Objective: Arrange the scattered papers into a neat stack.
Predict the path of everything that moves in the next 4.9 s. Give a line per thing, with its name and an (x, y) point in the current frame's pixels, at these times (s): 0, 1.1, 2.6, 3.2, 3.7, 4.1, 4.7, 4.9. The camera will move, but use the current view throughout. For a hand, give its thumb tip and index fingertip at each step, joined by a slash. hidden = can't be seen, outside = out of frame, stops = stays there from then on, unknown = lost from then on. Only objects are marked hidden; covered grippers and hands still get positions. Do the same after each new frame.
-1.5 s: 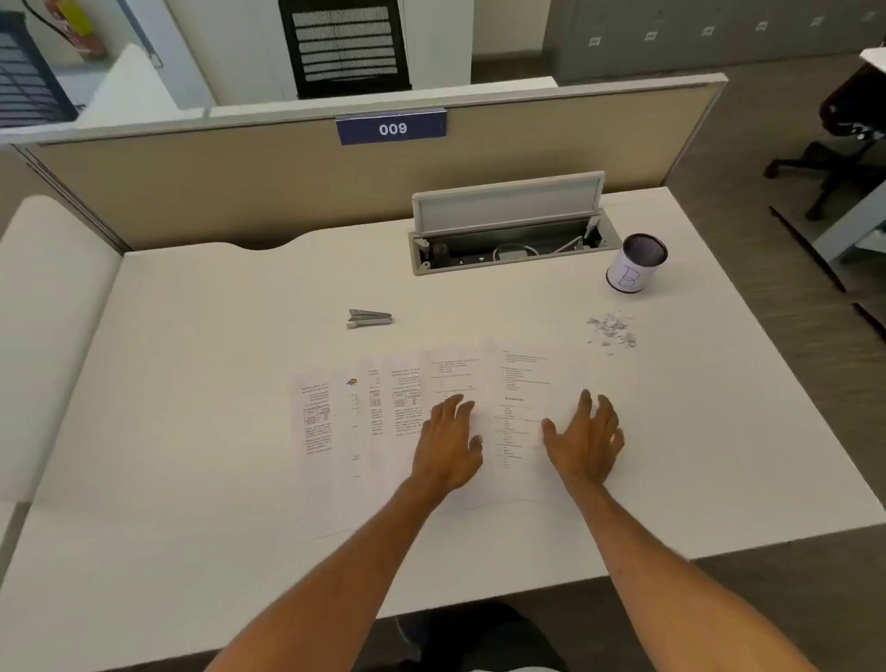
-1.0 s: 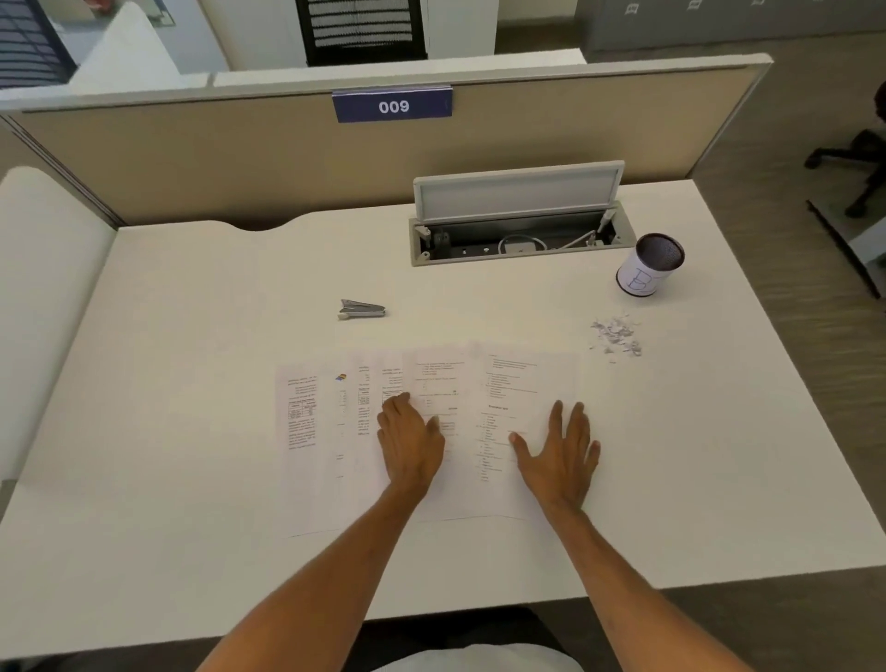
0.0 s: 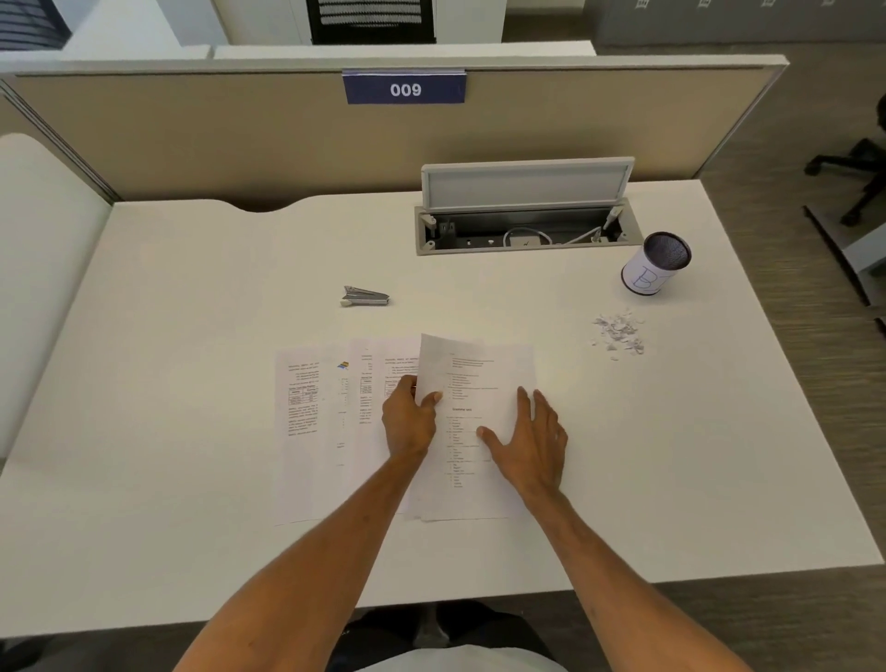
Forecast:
stack of printed white papers: (464, 430) (410, 423) (354, 439) (344, 431) (348, 413) (349, 370) (364, 317) (377, 332)
left hand: (435, 393)/(427, 387) (374, 402)/(340, 383) (306, 403)/(302, 397) (302, 391)/(280, 377) (298, 375)/(297, 371) (308, 341)/(306, 337) (323, 316)/(303, 296) (342, 348)/(326, 328)
right hand: (482, 427)/(526, 391) (454, 415)/(482, 396) (392, 421)/(419, 394) (378, 422)/(401, 396) (393, 394)/(427, 359) (396, 356)/(400, 342) (417, 325)/(425, 301) (416, 358)/(418, 337)

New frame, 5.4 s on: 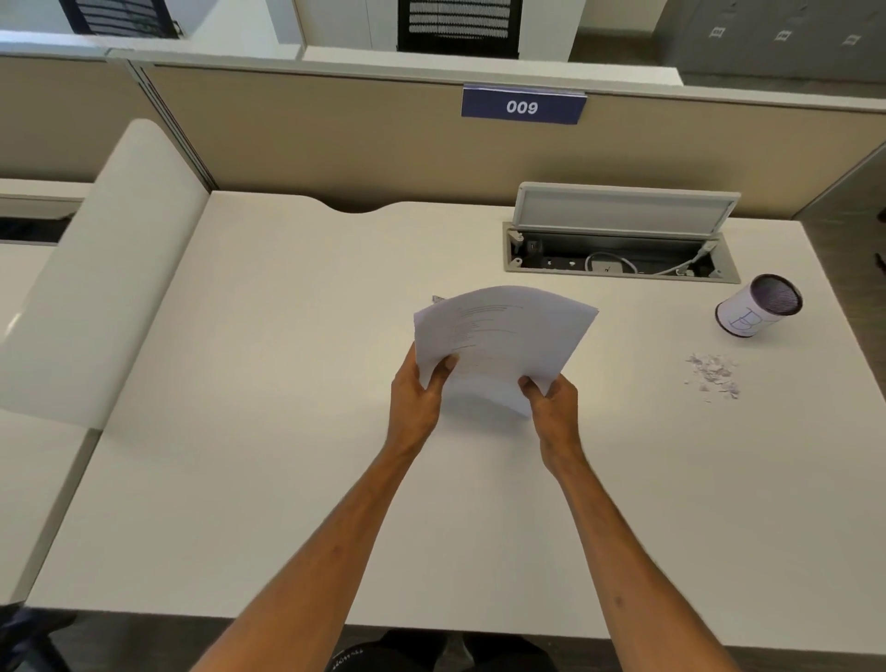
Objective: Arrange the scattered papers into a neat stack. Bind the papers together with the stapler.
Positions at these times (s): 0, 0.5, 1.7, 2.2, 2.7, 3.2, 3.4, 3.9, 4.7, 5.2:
stack of printed white papers: (496, 344) (486, 357) (462, 434) (451, 442) (452, 438) (456, 443) (457, 451) (461, 452) (472, 439) (477, 434)
small silver stapler: (447, 307) (447, 307) (447, 307) (449, 304) (447, 305) (455, 305) (466, 320) (482, 341) (504, 299) (504, 302)
left hand: (452, 355)/(438, 331) (450, 364)/(443, 351) (422, 395)/(428, 393) (420, 390)/(428, 396) (420, 394)/(429, 401) (424, 401)/(432, 401) (426, 406)/(430, 396) (435, 405)/(441, 395) (444, 400)/(455, 388) (444, 400)/(457, 389)
right hand: (521, 377)/(525, 360) (529, 382)/(528, 365) (528, 397)/(530, 400) (463, 316)/(462, 301) (453, 317)/(458, 308) (458, 318)/(459, 313) (472, 318)/(465, 322) (472, 351)/(475, 345) (502, 299)/(493, 306) (493, 322)/(482, 315)

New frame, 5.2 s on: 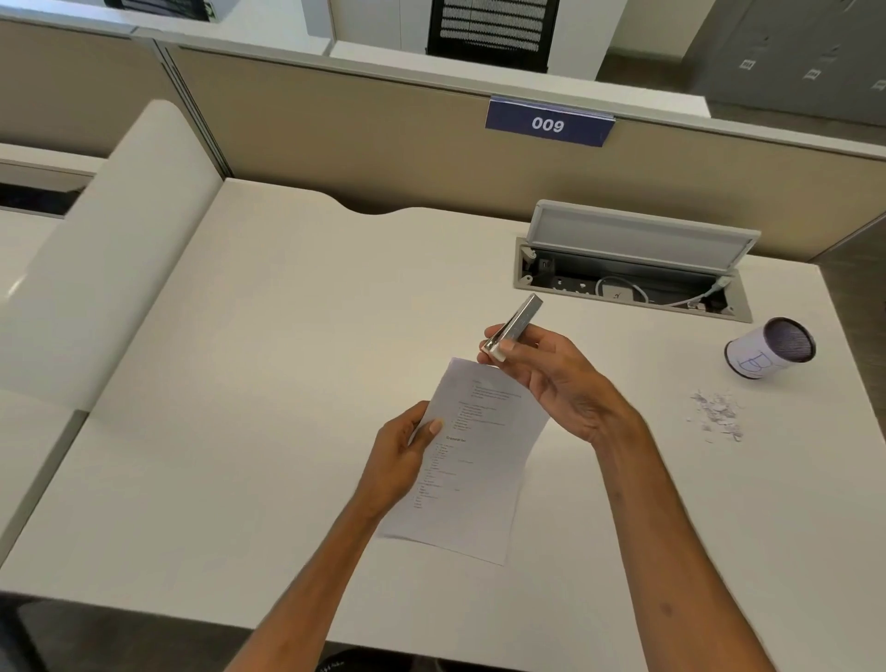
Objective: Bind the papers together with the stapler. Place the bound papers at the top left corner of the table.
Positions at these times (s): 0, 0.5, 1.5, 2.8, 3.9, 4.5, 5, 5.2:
stack of printed white papers: (471, 457) (471, 439) (464, 449) (457, 447) (456, 473) (463, 453) (472, 433) (471, 427)
small silver stapler: (512, 327) (521, 337) (488, 343) (464, 337) (474, 338) (482, 338) stops
left hand: (440, 419)/(455, 409) (439, 406)/(455, 394) (439, 412)/(452, 400) (434, 407)/(445, 399) (424, 433)/(434, 423) (428, 420)/(437, 409) (452, 406)/(462, 392) (452, 392)/(464, 384)
right hand: (499, 346)/(488, 336) (495, 362)/(497, 338) (473, 371)/(471, 351) (452, 365)/(454, 346) (494, 351)/(493, 340) (486, 325)/(493, 329) (488, 348)/(488, 344) (507, 331)/(521, 311)

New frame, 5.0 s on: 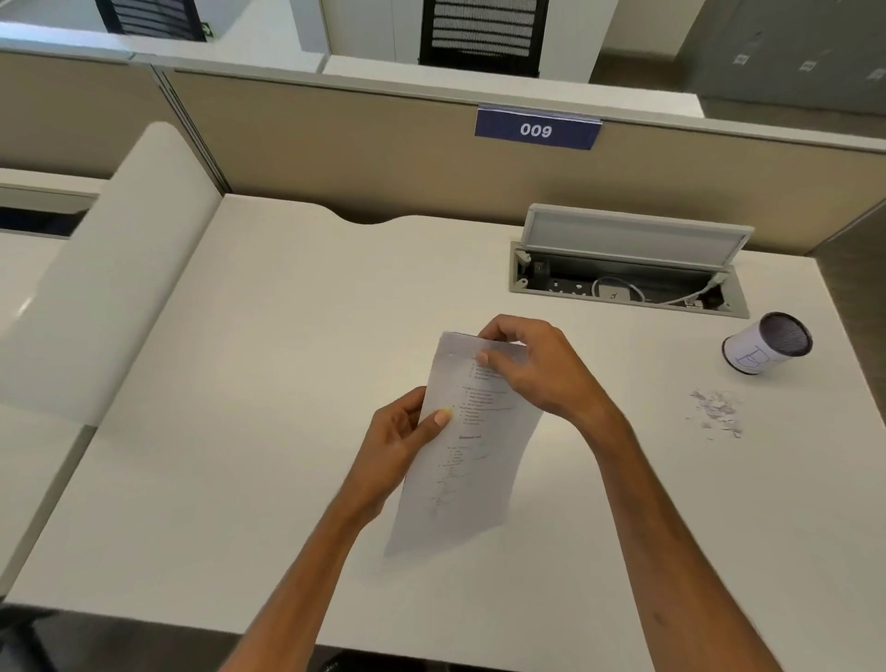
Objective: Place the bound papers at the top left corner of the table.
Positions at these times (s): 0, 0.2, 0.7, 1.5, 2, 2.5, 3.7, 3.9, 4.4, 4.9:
stack of printed white papers: (467, 436) (465, 431) (476, 398) (494, 415) (498, 408) (543, 407) (459, 429) (417, 398) (376, 305) (391, 288)
left hand: (446, 411)/(456, 396) (445, 396)/(457, 388) (505, 412)/(484, 368) (409, 350)/(430, 348) (411, 353)/(425, 349) (531, 406)/(520, 369) (405, 403)/(408, 398) (362, 382)/(362, 373) (335, 282)/(337, 276) (352, 271)/(351, 265)
right hand: (480, 352)/(479, 349) (496, 335)/(509, 316) (527, 353)/(514, 371) (568, 358)/(546, 352) (574, 363)/(553, 357) (559, 363)/(543, 363) (512, 415)/(504, 403) (473, 386)/(463, 377) (449, 297)/(436, 301) (432, 288)/(443, 291)

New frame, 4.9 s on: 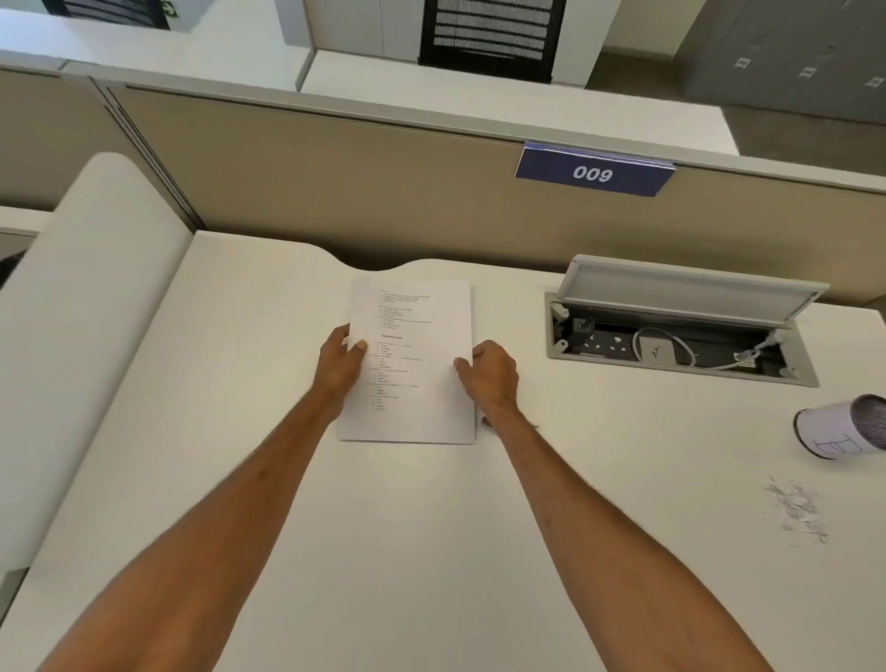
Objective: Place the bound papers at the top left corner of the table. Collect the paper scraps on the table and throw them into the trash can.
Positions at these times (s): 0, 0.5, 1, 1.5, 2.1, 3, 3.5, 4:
stack of printed white papers: (410, 360) (423, 348) stops
left hand: (362, 340)/(358, 329) (370, 333)/(359, 316) (365, 335)/(355, 317) (372, 341)/(355, 319) (428, 384)/(415, 350) (669, 512)/(673, 478) (781, 544)/(775, 491) (784, 528)/(782, 463)
right hand: (460, 361)/(471, 362) (484, 357)/(482, 349) (479, 353)/(480, 346) (477, 353)/(483, 344) (502, 395)/(500, 369) (721, 533)/(711, 512) (806, 552)/(831, 524) (808, 530)/(834, 498)

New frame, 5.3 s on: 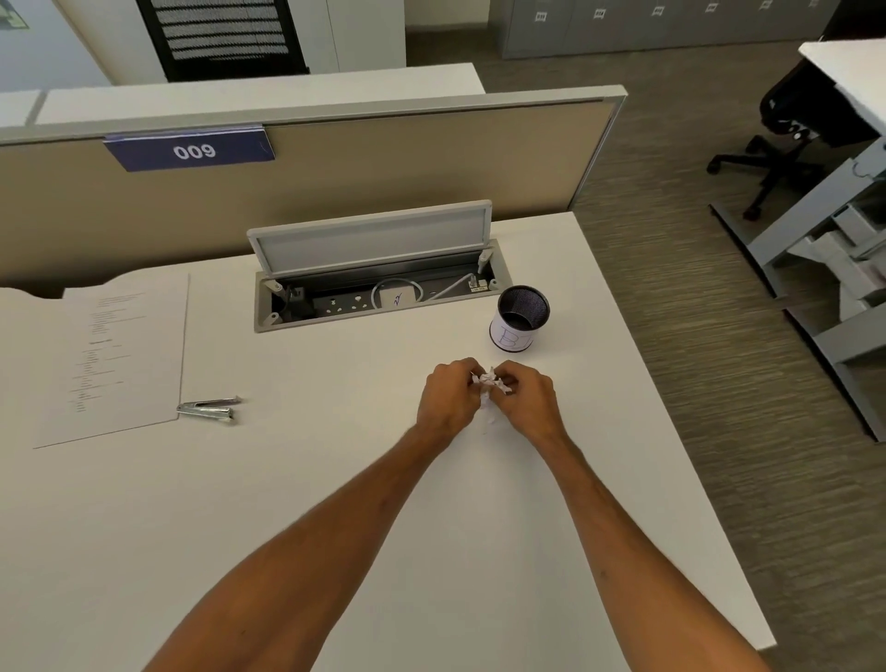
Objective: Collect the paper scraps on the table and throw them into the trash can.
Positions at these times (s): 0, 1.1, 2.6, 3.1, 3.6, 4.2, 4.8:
bunch of small paper scraps: (489, 381) (524, 298) (481, 408) (473, 412) (475, 415) (474, 411) (490, 390)
left hand: (482, 386)/(479, 380) (518, 303)/(516, 294) (475, 428)/(473, 381) (464, 428)/(465, 390) (461, 421)/(470, 396) (460, 412)/(464, 408) (470, 399)/(478, 394)
right hand: (488, 389)/(493, 381) (526, 309)/(532, 300) (509, 401)/(503, 368) (498, 428)/(483, 405) (469, 441)/(484, 407) (481, 416)/(481, 410) (487, 395)/(494, 393)

